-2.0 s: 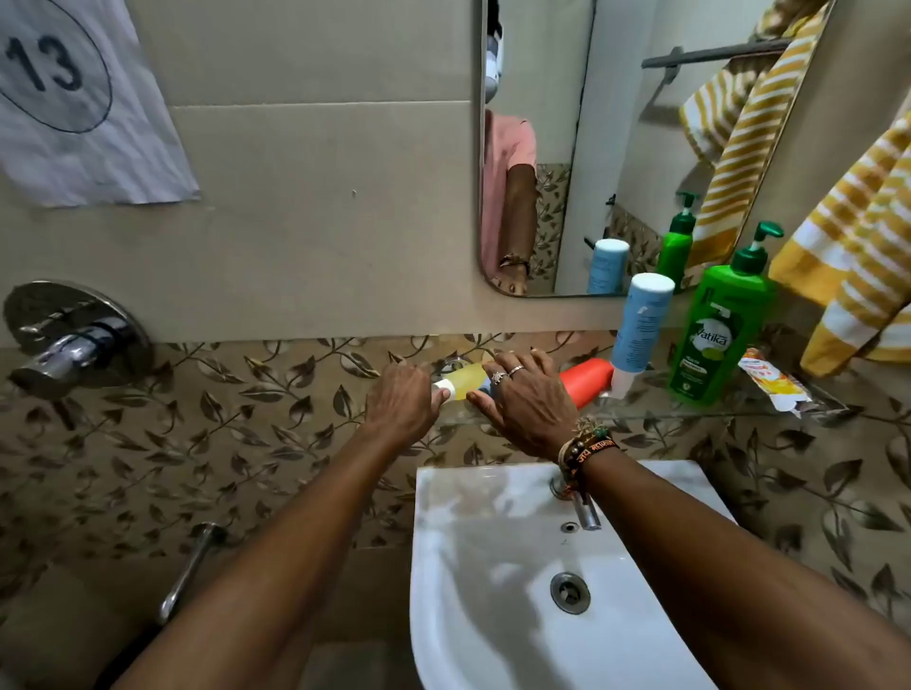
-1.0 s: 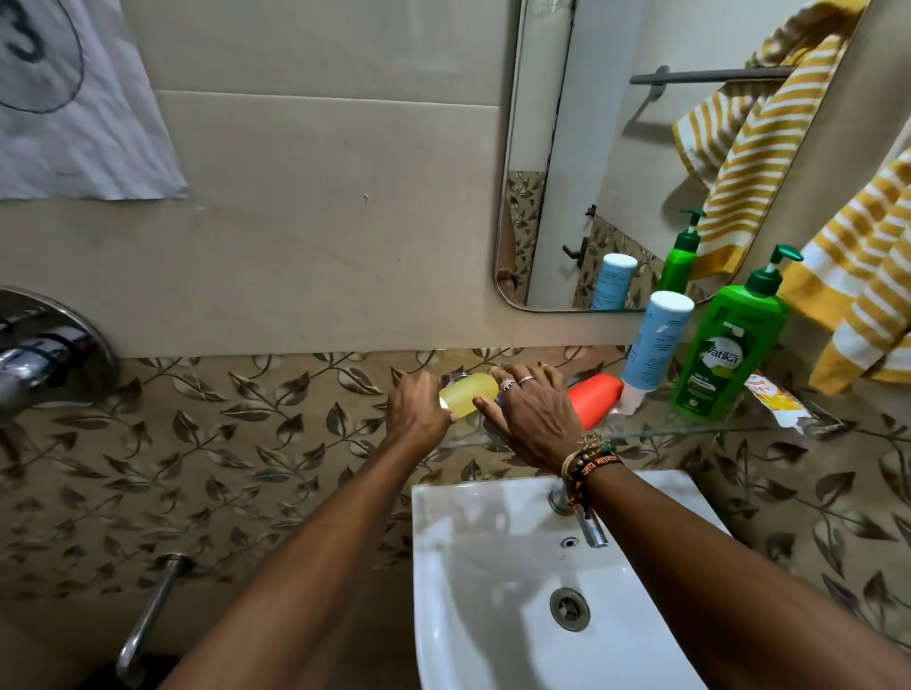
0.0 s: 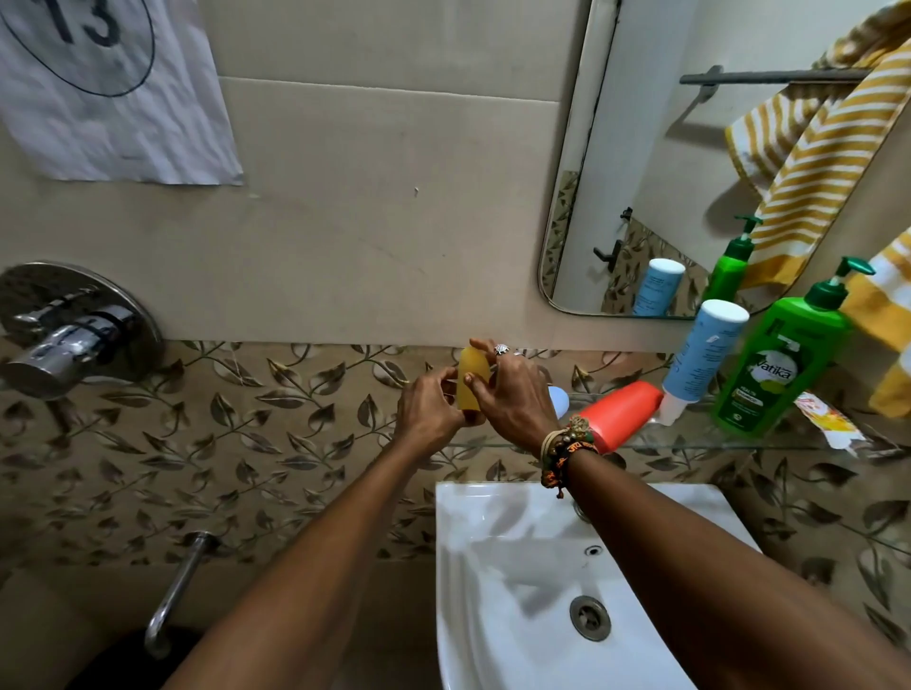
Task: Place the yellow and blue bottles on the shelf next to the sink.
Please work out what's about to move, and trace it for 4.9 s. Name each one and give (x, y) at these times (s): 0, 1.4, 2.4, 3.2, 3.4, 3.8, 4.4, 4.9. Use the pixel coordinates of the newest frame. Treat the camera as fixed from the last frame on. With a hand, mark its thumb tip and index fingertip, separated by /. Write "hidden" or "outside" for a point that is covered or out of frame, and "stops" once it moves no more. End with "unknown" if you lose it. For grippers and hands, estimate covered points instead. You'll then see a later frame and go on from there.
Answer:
small grey-blue tube bottle: (558, 401) (558, 401) (553, 410) (551, 382) (548, 381) stops
left hand: (484, 416)/(459, 372) (503, 421)/(497, 412) (549, 420)/(529, 431) (532, 418)/(525, 400) (531, 417)/(521, 397) (527, 413)/(529, 420) (534, 410)/(522, 407) (522, 410)/(518, 404)
right hand: (469, 372)/(474, 333) (602, 363)/(594, 384) (563, 391)/(565, 398) (547, 370)/(550, 343) (543, 366)/(544, 338) (532, 373)/(533, 347) (522, 391)/(525, 372) (530, 398)/(530, 381)

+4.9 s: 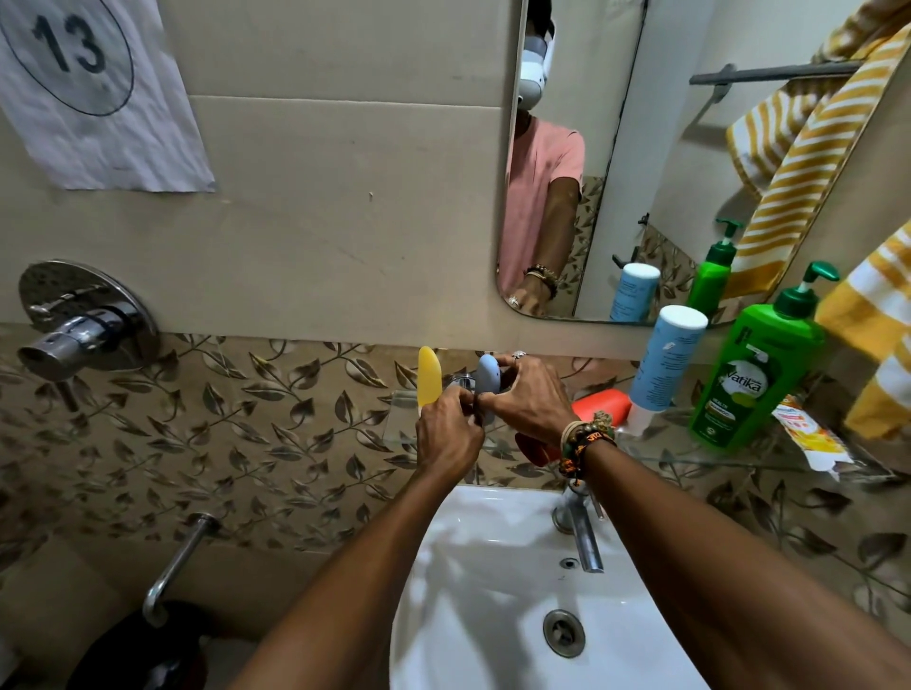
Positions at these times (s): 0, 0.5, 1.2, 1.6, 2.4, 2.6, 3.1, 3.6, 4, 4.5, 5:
left hand: (478, 412)/(474, 405) (486, 405)/(472, 394) (479, 409)/(476, 396) (474, 412)/(470, 387) (478, 411)/(476, 410) (473, 412)/(473, 409) (437, 403)/(406, 386) (446, 407)/(422, 385) (433, 413)/(418, 396) (423, 409)/(413, 379) (444, 424)/(425, 383)
right hand: (478, 398)/(484, 382) (481, 395)/(480, 376) (490, 403)/(485, 351) (485, 393)/(492, 370) (478, 392)/(484, 378) (472, 397)/(484, 375) (417, 344)/(431, 329) (422, 354)/(429, 339) (411, 359)/(422, 343) (501, 360)/(513, 385) (526, 412)/(539, 391)

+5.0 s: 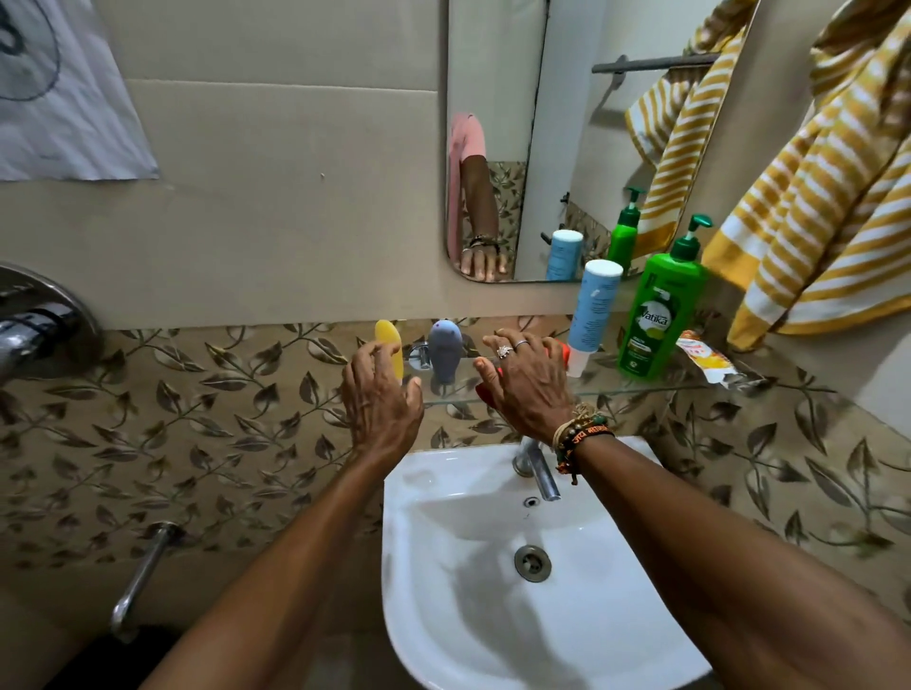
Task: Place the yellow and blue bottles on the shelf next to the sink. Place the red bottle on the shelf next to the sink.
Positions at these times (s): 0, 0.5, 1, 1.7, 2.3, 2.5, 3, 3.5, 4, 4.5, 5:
red shampoo bottle: (564, 356) (564, 356) (564, 356) (541, 371) (533, 372) (526, 375) (506, 352) (519, 321) (523, 323) (515, 321) (508, 321)
left hand: (412, 381)/(391, 347) (464, 392)/(442, 360) (531, 413)/(507, 381) (515, 414)/(502, 383) (514, 410)/(494, 379) (517, 411)/(492, 376) (519, 368)/(492, 329) (544, 324)/(510, 283) (506, 336)/(494, 305) (512, 358)/(503, 331) (519, 366)/(501, 338)
right hand: (483, 359)/(492, 343) (560, 353)/(563, 347) (599, 372)/(594, 365) (584, 377)/(585, 375) (568, 369)/(569, 353) (551, 378)/(555, 359) (529, 374)/(528, 345) (532, 342)/(541, 342) (527, 327)/(529, 315) (518, 326)/(521, 311) (511, 341)/(515, 320)

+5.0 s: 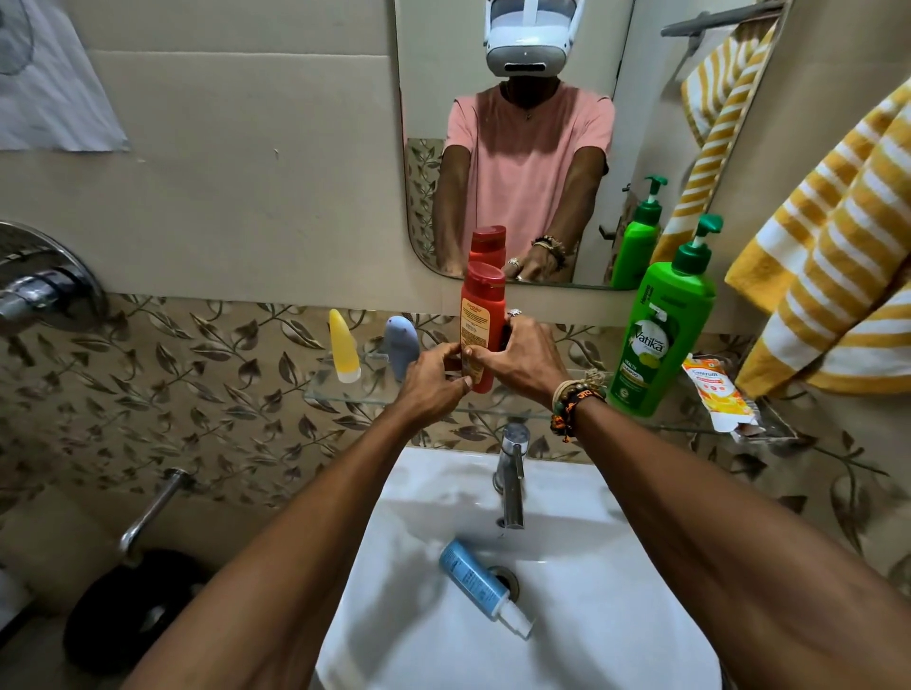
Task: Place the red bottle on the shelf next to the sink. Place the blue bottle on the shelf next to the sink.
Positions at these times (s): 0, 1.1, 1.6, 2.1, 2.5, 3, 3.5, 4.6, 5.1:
light blue pump bottle: (481, 585) (481, 585) (481, 585) (481, 585) (481, 585) (481, 585) (482, 583) (497, 563) (518, 558)
left hand: (476, 378)/(466, 343) (469, 386)/(463, 358) (481, 429)/(480, 409) (512, 489)/(506, 469) (516, 582)/(505, 556) (484, 599)/(468, 572) (475, 586)/(442, 547) (478, 559)/(457, 527) (502, 565)/(473, 525)
right hand: (469, 348)/(483, 324) (481, 382)/(521, 341) (504, 435)/(541, 393) (559, 502)/(589, 457) (562, 593)/(590, 544) (533, 623)/(558, 582) (499, 630)/(520, 602) (531, 612)/(543, 571) (574, 602)/(571, 567)

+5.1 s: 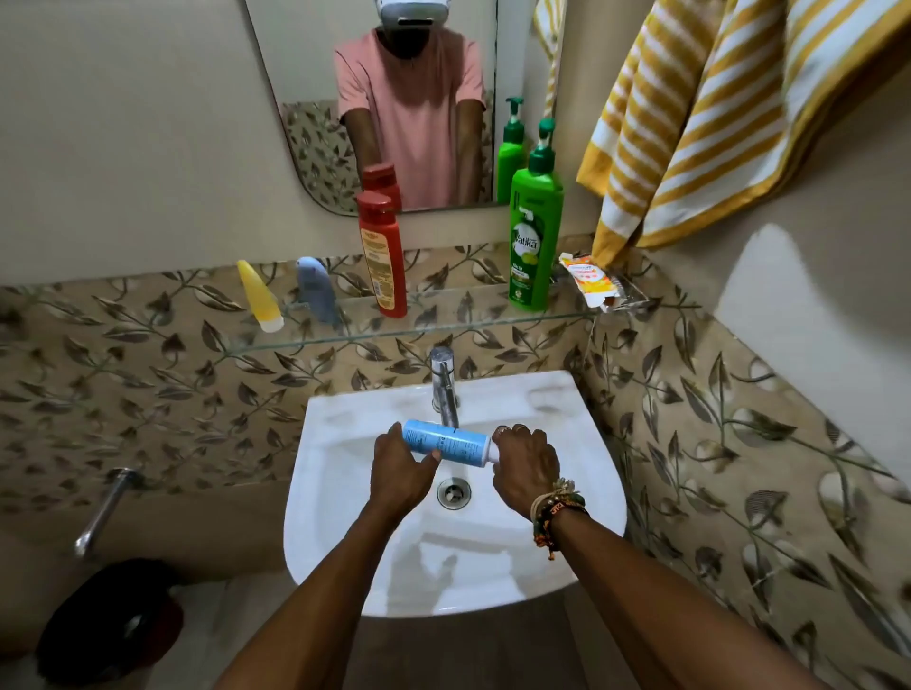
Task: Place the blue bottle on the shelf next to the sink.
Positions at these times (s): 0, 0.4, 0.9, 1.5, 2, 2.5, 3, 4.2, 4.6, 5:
light blue pump bottle: (450, 444) (459, 399) (449, 342) (418, 264) (430, 250) (439, 227) (464, 226) (456, 233) stops
left hand: (437, 452)/(410, 429) (438, 435)/(406, 383) (442, 385)/(415, 356) (435, 314)/(410, 294) (460, 313)/(441, 291) (465, 297)/(449, 261) (474, 291)/(457, 249) (443, 291)/(443, 257) stops
right hand: (499, 466)/(495, 442) (530, 408)/(510, 374) (515, 337)/(499, 275) (435, 237)/(511, 177) (421, 258)/(471, 225) (428, 256)/(468, 209) (455, 261)/(478, 231) (448, 269)/(464, 252) stops

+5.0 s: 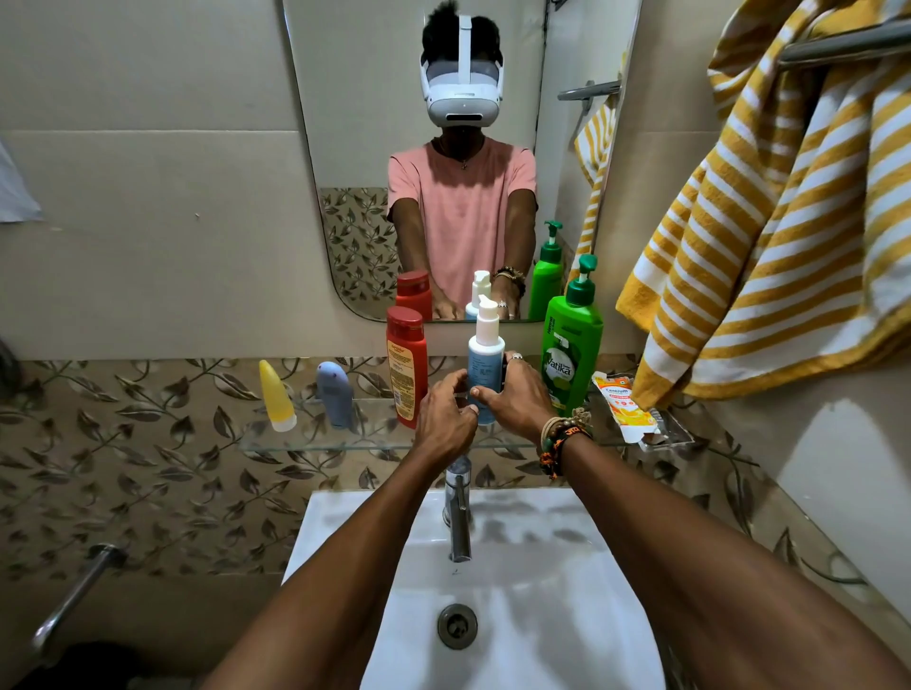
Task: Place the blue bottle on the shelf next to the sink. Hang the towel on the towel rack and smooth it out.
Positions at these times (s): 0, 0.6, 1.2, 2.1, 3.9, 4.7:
light blue pump bottle: (485, 364) (481, 365) (437, 362) stops
left hand: (473, 407)/(467, 367) (475, 411)/(467, 373) (480, 429)/(474, 400) (463, 441)/(459, 412) (748, 208)/(740, 186) outside
right hand: (472, 390)/(493, 369) (477, 394)/(503, 364) (478, 402)/(519, 367) (485, 433)/(516, 397) (755, 338)/(840, 303) outside

